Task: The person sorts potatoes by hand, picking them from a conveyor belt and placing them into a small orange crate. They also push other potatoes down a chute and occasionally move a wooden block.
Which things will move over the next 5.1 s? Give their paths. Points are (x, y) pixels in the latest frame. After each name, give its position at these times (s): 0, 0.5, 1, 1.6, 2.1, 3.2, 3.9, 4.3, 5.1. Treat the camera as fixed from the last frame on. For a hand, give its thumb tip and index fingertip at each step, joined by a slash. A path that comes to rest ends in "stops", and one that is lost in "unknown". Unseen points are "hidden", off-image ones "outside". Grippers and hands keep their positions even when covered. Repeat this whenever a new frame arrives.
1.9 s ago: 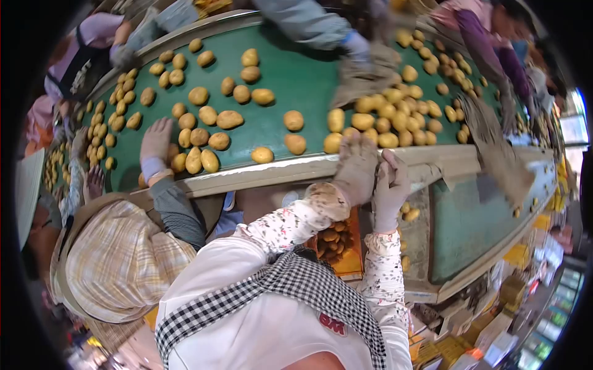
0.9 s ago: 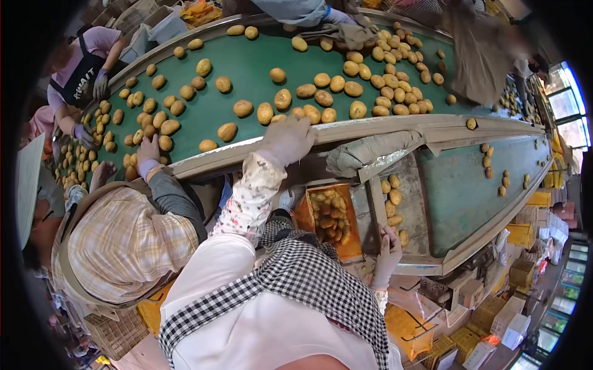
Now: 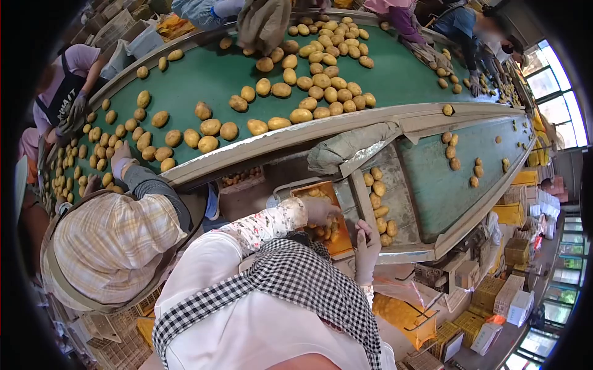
reddish-brown potato: hidden hidden hidden (348, 105) hidden (341, 222) (346, 235) (345, 234) hidden
left hand: (328, 220)/(337, 212) (221, 116)/(214, 106) (321, 212)/(332, 199) (309, 140)/(298, 120) (357, 98)/(361, 94) (337, 229)/(357, 210) (342, 240)/(355, 229) (342, 241)/(350, 230) (324, 214)/(325, 197)
right hand: (361, 231)/(360, 223) (351, 235)/(351, 227) (345, 231)/(345, 223) (343, 236)/(345, 228) (335, 234)/(338, 226) (345, 222)/(344, 216) (349, 234)/(345, 239) (348, 231)/(345, 242) (339, 253)/(345, 247)

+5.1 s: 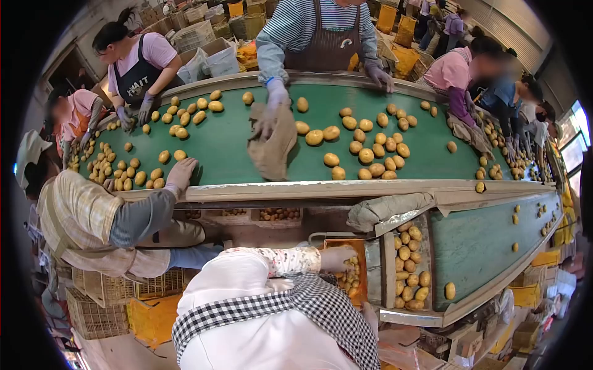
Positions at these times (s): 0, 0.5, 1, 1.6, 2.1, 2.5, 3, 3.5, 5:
yellow potato: hidden hidden hidden hidden (203, 103) (216, 116) (234, 136) (334, 258) hidden
oval tan potato: hidden hidden hidden hidden hidden hidden (253, 122) (341, 247) hidden
left hand: (351, 270)/(355, 256) (313, 226)/(317, 213) (277, 212)/(281, 198) (197, 163)/(189, 152) (208, 103)/(201, 99) (221, 120)/(217, 113) (239, 150)/(252, 131) (312, 212)/(333, 206) (245, 153)/(244, 141)
right hand: (355, 309)/(362, 306) (351, 299)/(357, 290) (315, 266)/(319, 256) (241, 175)/(241, 168) (235, 178)/(235, 171) (232, 178)/(231, 171) (274, 142)/(263, 136) (358, 249)/(349, 234) (263, 161)/(264, 148)

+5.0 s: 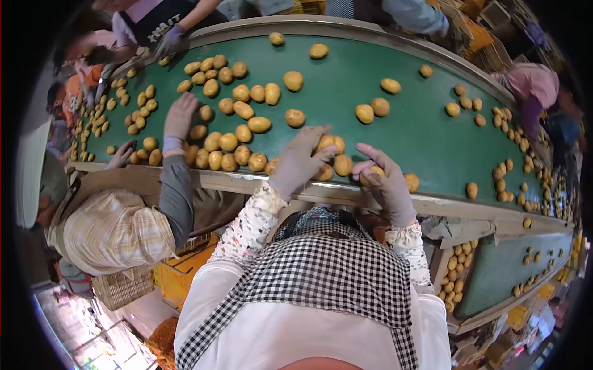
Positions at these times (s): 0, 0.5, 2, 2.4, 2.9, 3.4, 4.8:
yellow potato: (372, 175) (407, 248) hidden hidden hidden hidden hidden
yellow potato: hidden hidden hidden hidden (462, 94) (478, 138) hidden
left hand: (333, 152)/(329, 130) (295, 160)/(284, 136) (389, 195)/(393, 172) (376, 189)/(374, 167) (405, 196)/(401, 174) (433, 201)/(435, 177) (492, 180)/(492, 167)
right hand: (361, 172)/(358, 147) (411, 256)/(409, 240) (460, 198)/(463, 187) (443, 163)/(438, 152) (446, 92)/(446, 85) (475, 145)/(473, 135) (507, 214)/(507, 208)

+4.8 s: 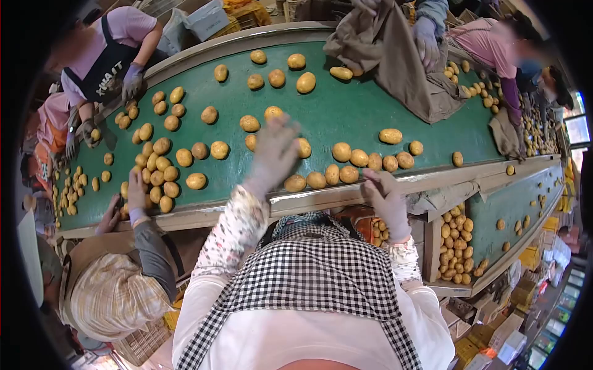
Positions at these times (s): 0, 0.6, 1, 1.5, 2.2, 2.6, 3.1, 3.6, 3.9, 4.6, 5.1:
left hand: (297, 148)/(296, 128) (341, 176)/(338, 155) (298, 62)/(292, 53) (432, 183)/(464, 162) (412, 169)/(418, 142) (424, 163)/(426, 136) (438, 173)/(439, 150) (459, 171)/(459, 156) (444, 151)/(439, 133) (428, 112)/(416, 98) (479, 166)/(476, 151)
right hand: (367, 187)/(367, 176) (366, 187)/(365, 177) (389, 180)/(391, 179) (440, 171)/(436, 153) (479, 208)/(482, 199) (457, 170)/(457, 166) (454, 163)/(456, 160) (466, 160)/(467, 156) (477, 161)/(478, 161) (478, 163)/(476, 161) (489, 165)/(487, 160)

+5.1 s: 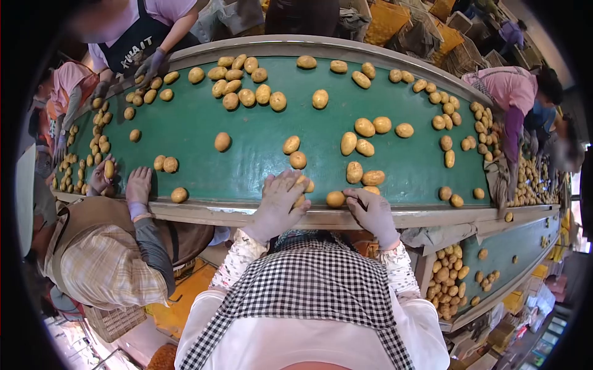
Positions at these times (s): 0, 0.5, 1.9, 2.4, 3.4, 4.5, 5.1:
oval yellow potato: hidden hidden (437, 182) (469, 220) hidden hidden hidden
round tan potato: hidden hidden (413, 181) (481, 216) hidden hidden hidden
yellow potato: hidden hidden hidden hidden hidden (468, 171) (497, 245)
left hand: (304, 202)/(302, 179) (308, 198)/(301, 179) (417, 190)/(414, 167) (451, 205)/(450, 183) (483, 218)/(482, 202) (481, 223)/(482, 209) (486, 218)/(484, 202)
right hand: (349, 199)/(349, 191) (341, 201)/(336, 191) (440, 177)/(425, 176) (488, 207)/(474, 213) (488, 233)/(485, 233) (473, 175)/(468, 166) (498, 247)/(492, 242)

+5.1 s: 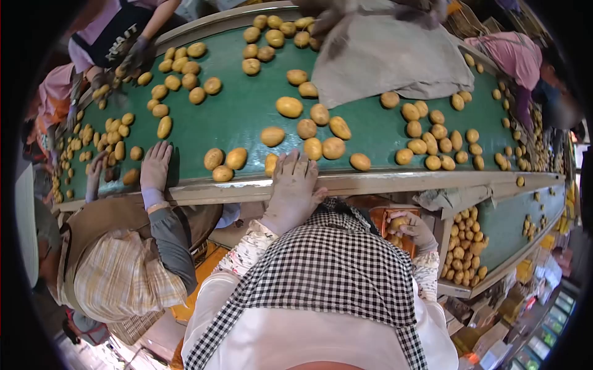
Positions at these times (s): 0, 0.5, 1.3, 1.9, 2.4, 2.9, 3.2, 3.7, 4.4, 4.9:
wooden block: (444, 244) (444, 244) (444, 244) (444, 244) (444, 244) (455, 216) (458, 220) (505, 245) (498, 283) (498, 283)
left hand: (323, 188)/(314, 161) (380, 193)/(382, 167) (407, 182)/(399, 155) (449, 191)/(450, 179) (476, 215)/(474, 209) (468, 249)/(462, 252) (464, 246)/(456, 252) (468, 242)/(462, 249) (467, 243)/(460, 249) (472, 241)/(461, 246)
right hand: (400, 228)/(392, 217) (429, 220)/(427, 219) (459, 192)/(457, 191) (471, 234)/(486, 239) (470, 236)/(485, 237) (469, 242)/(482, 237) (474, 243)/(482, 237) (508, 260)/(514, 260) (499, 259)/(505, 260) (467, 246)/(478, 242)

